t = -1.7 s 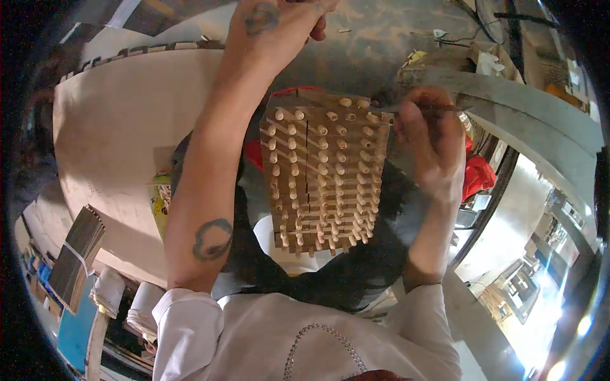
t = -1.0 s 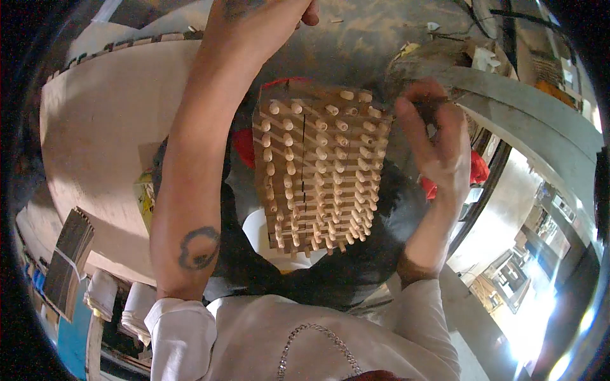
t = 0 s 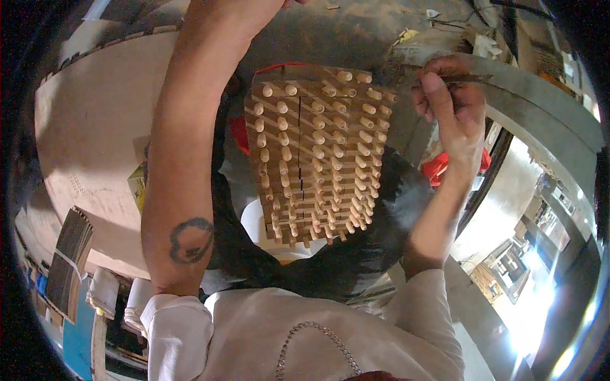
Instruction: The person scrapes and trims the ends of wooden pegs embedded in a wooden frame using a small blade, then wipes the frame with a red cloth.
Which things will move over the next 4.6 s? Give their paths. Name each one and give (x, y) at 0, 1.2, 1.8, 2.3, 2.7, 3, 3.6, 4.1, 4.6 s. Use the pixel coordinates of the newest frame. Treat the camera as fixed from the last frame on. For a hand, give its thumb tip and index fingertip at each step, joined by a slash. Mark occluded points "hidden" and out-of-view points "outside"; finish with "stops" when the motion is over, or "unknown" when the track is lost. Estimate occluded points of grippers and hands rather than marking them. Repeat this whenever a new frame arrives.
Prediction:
flat metal blade: (448, 80) (426, 93) (437, 77) (443, 83) (431, 83) (438, 86) (435, 83) (429, 73) (425, 68)
left hand: outside outside outside outside outside outside outside (400, 21)/(359, 21) (390, 28)/(370, 34)
right hand: (425, 75)/(420, 73) (400, 91)/(407, 87) (408, 68)/(413, 67) (415, 79)/(418, 81) (405, 83)/(408, 81) (412, 79)/(416, 81) (413, 81)/(418, 78) (421, 72)/(413, 60) (412, 65)/(401, 47)

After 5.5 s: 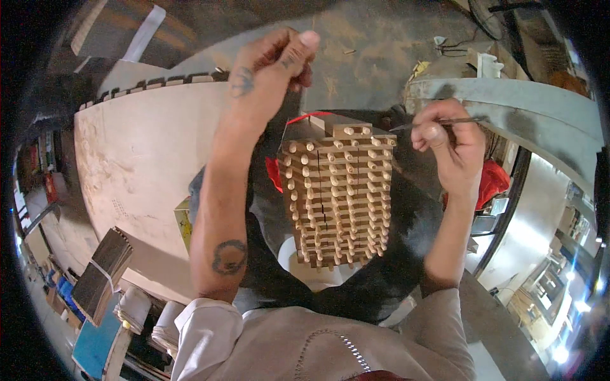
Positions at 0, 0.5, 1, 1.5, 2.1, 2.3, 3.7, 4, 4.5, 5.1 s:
flat metal blade: (439, 123) (420, 123) (413, 119) (415, 124) (488, 125) (538, 159) (539, 182) (526, 164) (481, 173) (564, 175)
left hand: (312, 35)/(308, 64) (305, 28)/(301, 59) (308, 27)/(304, 57) (311, 23)/(312, 51) (309, 31)/(309, 45) (296, 33)/(300, 48) (320, 39)/(317, 49) (314, 42)/(316, 54) (316, 44)/(318, 55) (305, 38)/(305, 53)
right hand: (422, 125)/(419, 119) (394, 127)/(402, 123) (392, 123)/(400, 121) (388, 128)/(398, 126) (483, 118)/(474, 111) (534, 146)/(528, 142) (542, 169)/(529, 163) (522, 160)/(531, 152) (470, 153)/(492, 149) (566, 163)/(555, 157)

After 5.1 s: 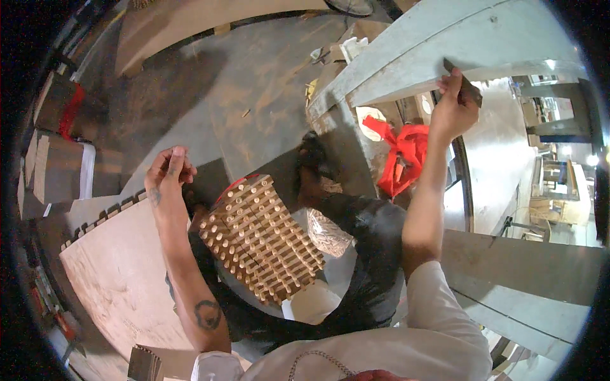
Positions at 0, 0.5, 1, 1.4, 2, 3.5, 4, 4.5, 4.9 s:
flat metal blade: (463, 83) (457, 86) (430, 111) (315, 225) (289, 180) (281, 161) (283, 157) (272, 156) (263, 167)
left hand: (177, 146)/(185, 153) (182, 145)/(192, 152) (176, 149)/(185, 156) (181, 144)/(189, 151) (176, 139)/(187, 159) (160, 136)/(177, 171) (162, 138)/(178, 170) (161, 137)/(177, 168) (166, 133)/(183, 162)
right hand: (455, 72)/(444, 77) (450, 76)/(445, 84) (423, 101)/(415, 111) (311, 211)/(298, 210) (278, 185)/(278, 175) (275, 168)/(276, 166) (279, 158)/(275, 158) (262, 170)/(268, 167) (252, 182)/(261, 174)

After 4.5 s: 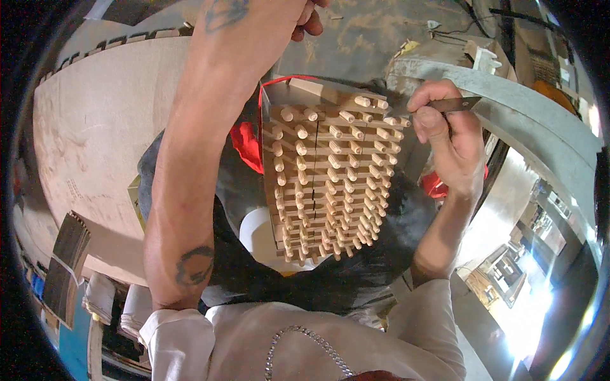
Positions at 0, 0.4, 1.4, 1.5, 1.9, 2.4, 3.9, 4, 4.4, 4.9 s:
flat metal blade: (438, 106) (429, 110) (457, 118) (456, 144) (429, 145) (424, 139) (533, 167) (531, 166) (514, 159) (497, 161)
left hand: outside/(316, 4) outside/(329, 5) outside/(342, 1) outside outside/(322, 8) outside/(332, 7) outside/(295, 7) outside/(295, 8) outside/(287, 9) (382, 11)/(367, 19)
right hand: (417, 108)/(414, 108) (400, 112)/(410, 110) (449, 110)/(431, 104) (435, 139)/(426, 115) (406, 143)/(408, 116) (402, 136)/(402, 113) (530, 157)/(543, 152) (530, 157)/(543, 153) (507, 164)/(523, 150) (494, 146)/(492, 131)

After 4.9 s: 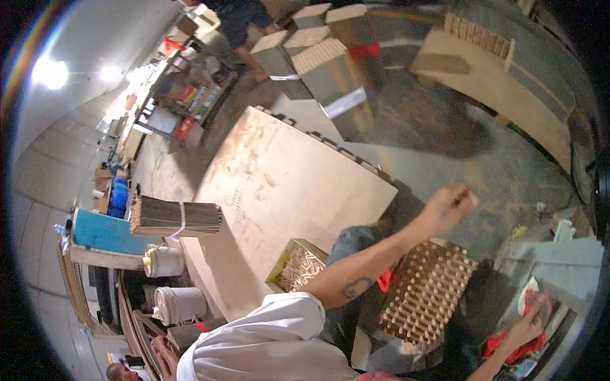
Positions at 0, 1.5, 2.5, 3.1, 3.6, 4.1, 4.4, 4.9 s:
flat metal blade: (539, 307) outside outside outside (495, 272) (476, 283) (476, 277) (488, 262)
left hand: (476, 202)/(471, 206) (439, 160)/(442, 171) (437, 155)/(441, 163) (439, 162)/(445, 168) (449, 166)/(443, 188) (450, 164)/(449, 187) (456, 171)/(455, 189) (475, 237)/(465, 246)
right hand: (538, 294)/(541, 283) outside outside outside (495, 275)/(490, 274) (468, 288)/(475, 277) (473, 282)/(477, 270) (486, 271)/(494, 252)

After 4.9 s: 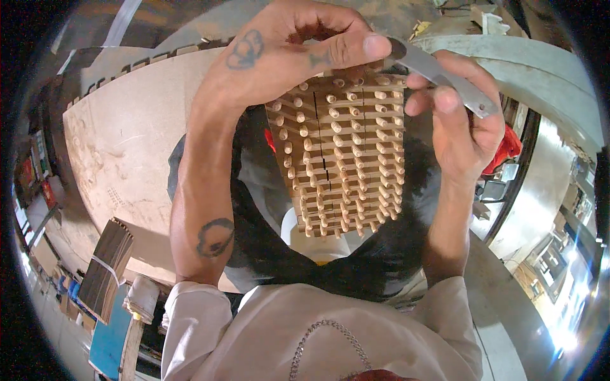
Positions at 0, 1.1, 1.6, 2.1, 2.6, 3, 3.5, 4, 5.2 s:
flat metal blade: (441, 76) (411, 96) (408, 96) (411, 78) (409, 75) (442, 78) (531, 96) (533, 123) (514, 109)
left hand: (388, 35)/(371, 59) outside outside outside outside outside outside outside/(316, 3) outside/(301, 8)
right hand: (443, 94)/(441, 54) (400, 107)/(404, 83) (392, 103)/(399, 83) (391, 79)/(395, 69) (394, 74)/(395, 67) (431, 69)/(426, 65) (545, 118)/(532, 93) (534, 117)/(539, 117) (523, 105)/(516, 102)

